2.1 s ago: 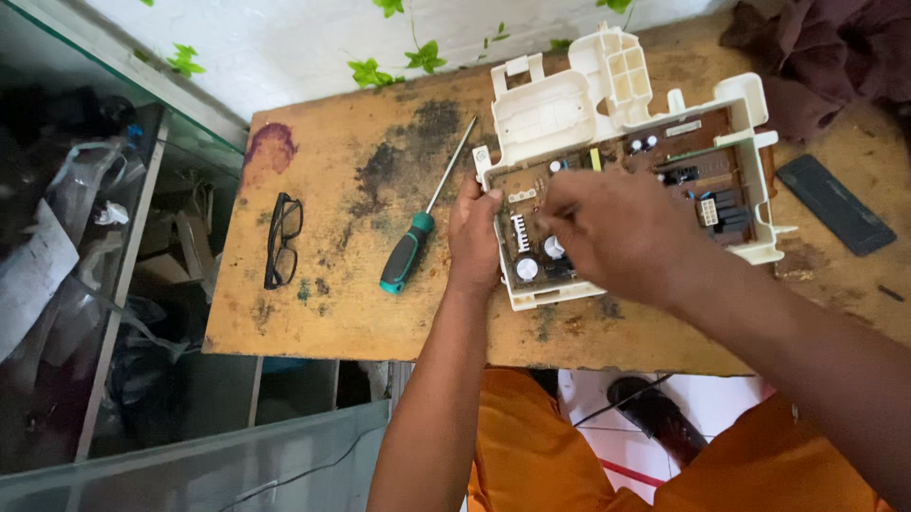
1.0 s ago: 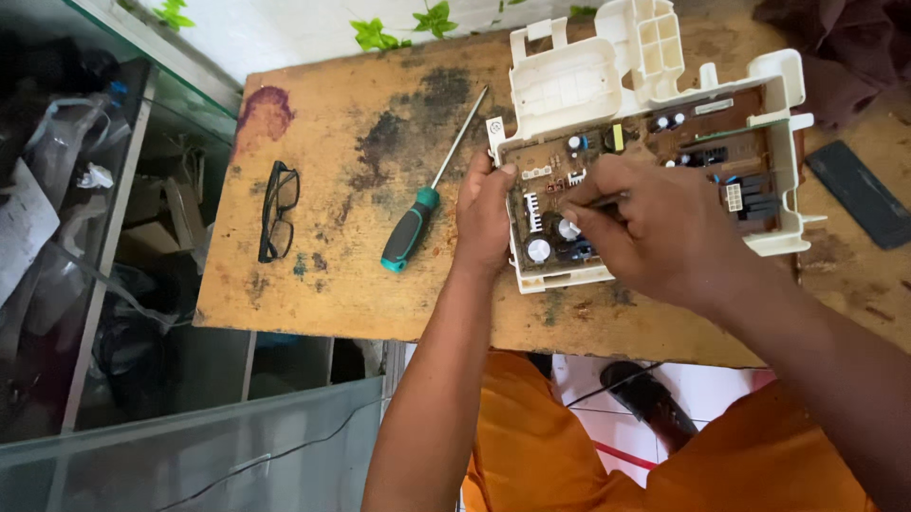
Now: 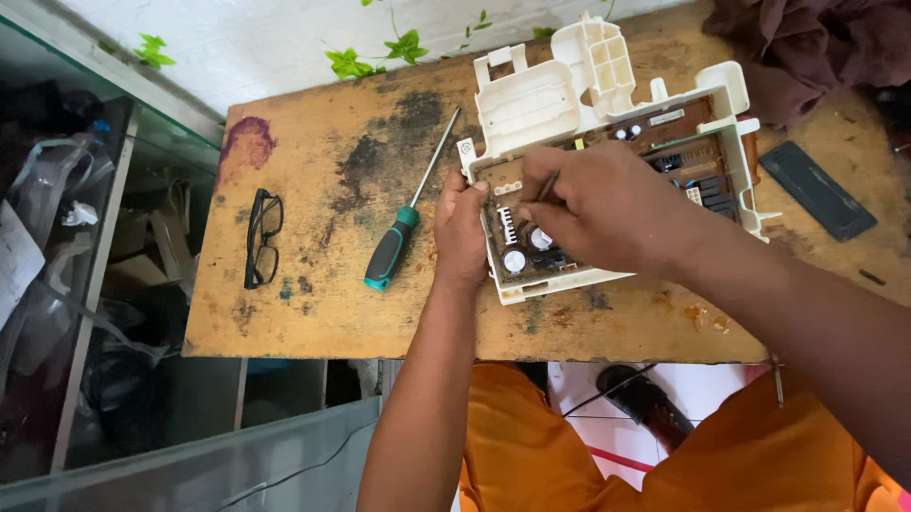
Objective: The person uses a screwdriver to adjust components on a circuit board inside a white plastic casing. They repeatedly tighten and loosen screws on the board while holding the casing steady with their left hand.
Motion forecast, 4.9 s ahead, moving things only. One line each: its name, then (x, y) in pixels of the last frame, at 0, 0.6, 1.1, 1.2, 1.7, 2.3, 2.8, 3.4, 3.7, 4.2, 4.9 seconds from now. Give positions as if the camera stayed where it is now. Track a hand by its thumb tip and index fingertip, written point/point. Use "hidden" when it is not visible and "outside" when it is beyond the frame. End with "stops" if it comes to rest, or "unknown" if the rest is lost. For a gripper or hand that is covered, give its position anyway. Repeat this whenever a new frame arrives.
thin dark metal tool: (545, 189) (547, 195) hidden hidden hidden hidden hidden (511, 188) (512, 201) hidden hidden
left hand: (485, 184)/(485, 156) (484, 185)/(487, 153) (485, 184)/(480, 146) (483, 188)/(479, 159) (483, 190)/(483, 159) (488, 188)/(487, 164) (495, 186)/(490, 161) (484, 187)/(485, 159) (489, 190)/(488, 153) (482, 176)/(487, 156) (481, 183)/(484, 179)
right hand: (522, 211)/(537, 210) (524, 213)/(537, 219) (520, 236)/(493, 236) (507, 235)/(509, 245) (491, 203)/(515, 215) (508, 217)/(488, 234) (488, 233)/(472, 257) (510, 196)/(516, 208) (514, 220)/(513, 217) (498, 205)/(504, 208) (492, 221)/(515, 222)

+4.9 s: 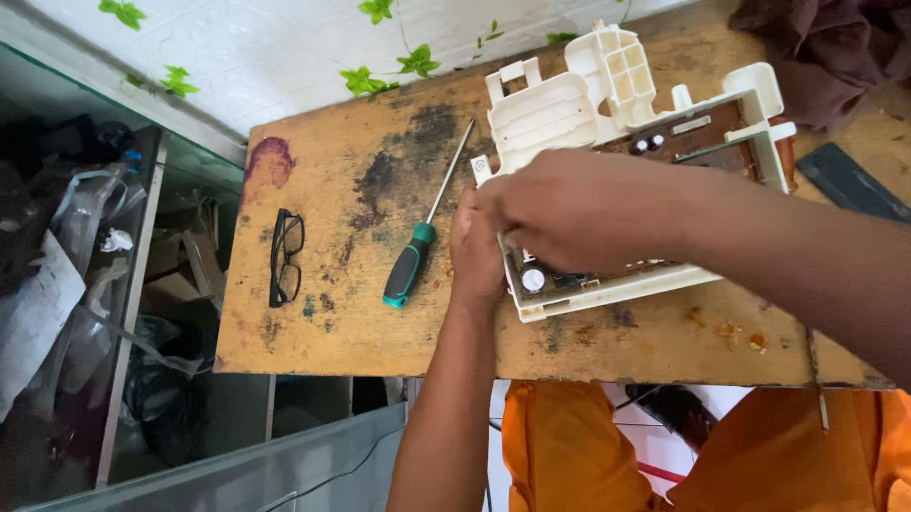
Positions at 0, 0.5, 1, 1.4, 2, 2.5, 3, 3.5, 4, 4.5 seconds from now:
thin dark metal tool: hidden hidden (535, 207) hidden hidden hidden (510, 210) (507, 198) (532, 216) hidden
left hand: (497, 201)/(499, 196) (506, 197)/(509, 183) (501, 197)/(502, 176) (505, 205)/(504, 178) (498, 197)/(500, 168) (508, 208)/(502, 177) (504, 200)/(503, 169) (502, 205)/(501, 176) (501, 202)/(503, 173) (501, 203)/(491, 205)
right hand: (507, 245)/(532, 244) (518, 265)/(518, 269) (524, 232)/(546, 231) (525, 257)/(536, 266) (520, 243)/(523, 241) (502, 209)/(514, 202) (500, 221)/(522, 229) (506, 216)/(536, 213) (532, 237)/(539, 243) (539, 250)/(511, 248)

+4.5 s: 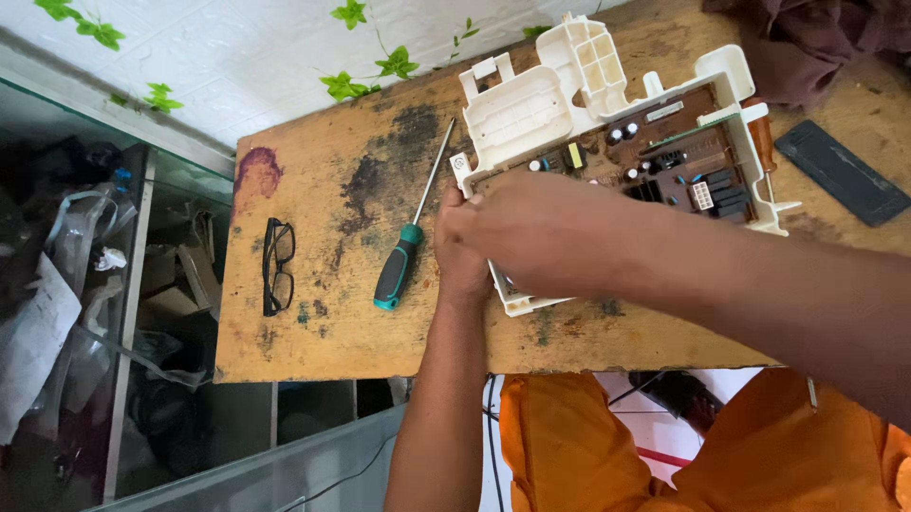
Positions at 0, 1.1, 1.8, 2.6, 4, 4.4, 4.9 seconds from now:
thin dark metal tool: hidden hidden hidden (506, 189) (509, 146) (496, 161) (509, 190)
left hand: (483, 200)/(474, 202) (494, 205)/(491, 179) (470, 208)/(470, 184) (482, 193)/(483, 172) (485, 194)/(486, 168) stops
right hand: (519, 245)/(491, 244) (509, 243)/(516, 256) (505, 250)/(509, 249) (501, 215)/(508, 213) (491, 184)/(511, 188) (487, 198)/(508, 205) (498, 226)/(517, 218)

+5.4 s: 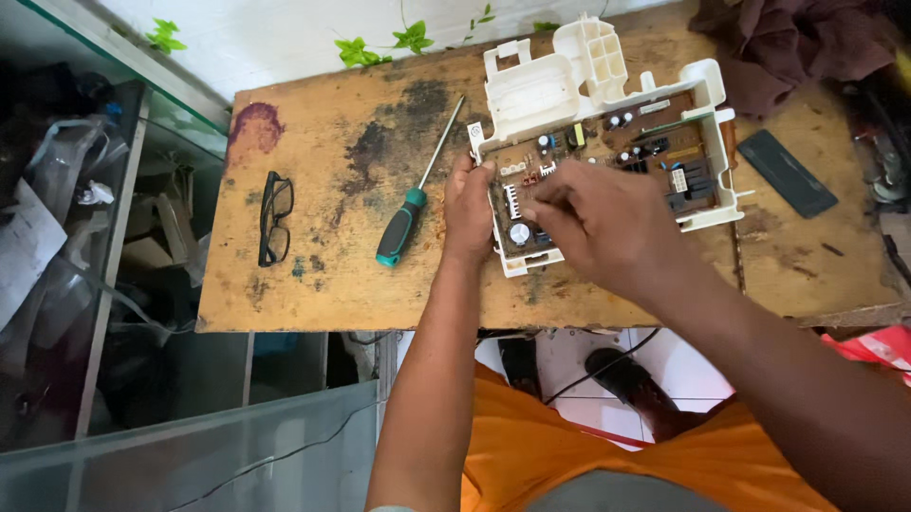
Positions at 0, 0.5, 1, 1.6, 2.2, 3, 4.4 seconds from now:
thin dark metal tool: (555, 195) (576, 228) (532, 194) (508, 173) (510, 172) (512, 172) (518, 173)
right hand: (530, 203)/(542, 202) (548, 229)/(559, 232) (525, 207)/(549, 210) (510, 192)/(520, 185) (506, 183)/(509, 184) (512, 183)/(531, 181) (511, 191)/(532, 182)

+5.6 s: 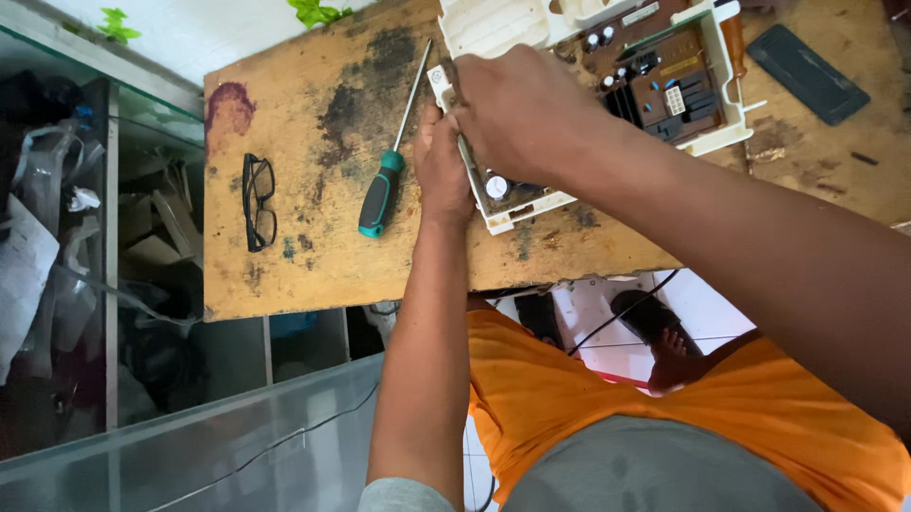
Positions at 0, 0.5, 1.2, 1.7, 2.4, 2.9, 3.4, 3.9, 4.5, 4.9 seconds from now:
thin dark metal tool: (453, 82) (446, 85) (484, 84) (478, 131) (472, 100) (499, 85) (490, 75) (468, 104) (463, 87) (467, 86)
right hand: (464, 108)/(486, 96) (470, 123)/(475, 109) (469, 112)/(498, 111) (473, 151)/(493, 149) (466, 125)/(486, 106) (481, 117)/(503, 114) (485, 108)/(517, 117) (466, 124)/(491, 123) (467, 115)/(496, 125) (463, 113)/(489, 102)

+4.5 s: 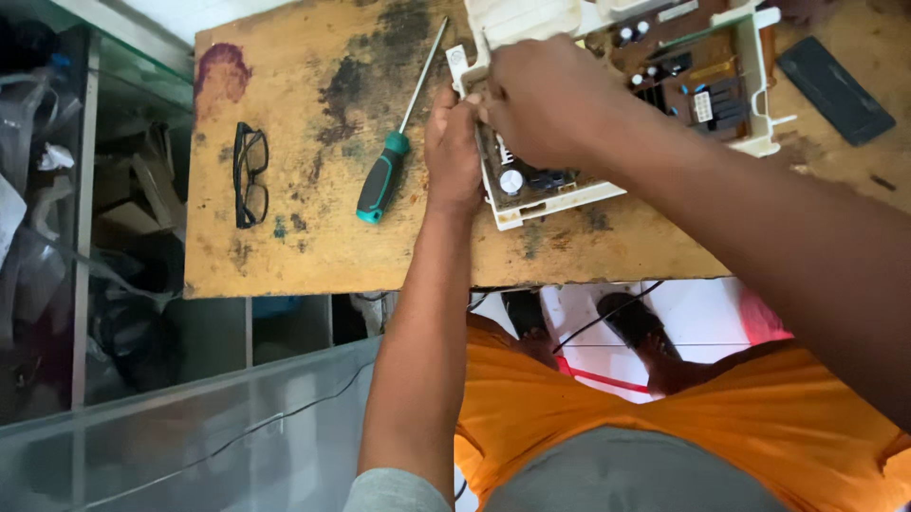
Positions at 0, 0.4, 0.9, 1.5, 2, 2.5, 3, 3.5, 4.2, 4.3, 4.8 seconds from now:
thin dark metal tool: (491, 71) (498, 70) (508, 76) (519, 84) (496, 55) (490, 28) (485, 116) (502, 47) (527, 109) (528, 103) (544, 123)
left hand: (476, 98)/(482, 85) (488, 101)/(489, 71) (441, 42)/(456, 51) (481, 96)/(481, 63) (480, 94)/(482, 66) (482, 97)/(486, 62) (477, 95)/(482, 73) (481, 93)/(487, 64) (477, 94)/(489, 72) (477, 93)/(489, 74) (480, 91)/(487, 66)
right hand: (492, 102)/(521, 115) (491, 98)/(519, 89) (490, 69)/(529, 71) (502, 84)/(530, 115) (499, 81)/(521, 96) (505, 92)/(526, 108) (484, 138)/(506, 123) (494, 86)/(528, 100) (498, 135)/(525, 135) (502, 123)/(533, 131) (510, 136)/(548, 179)

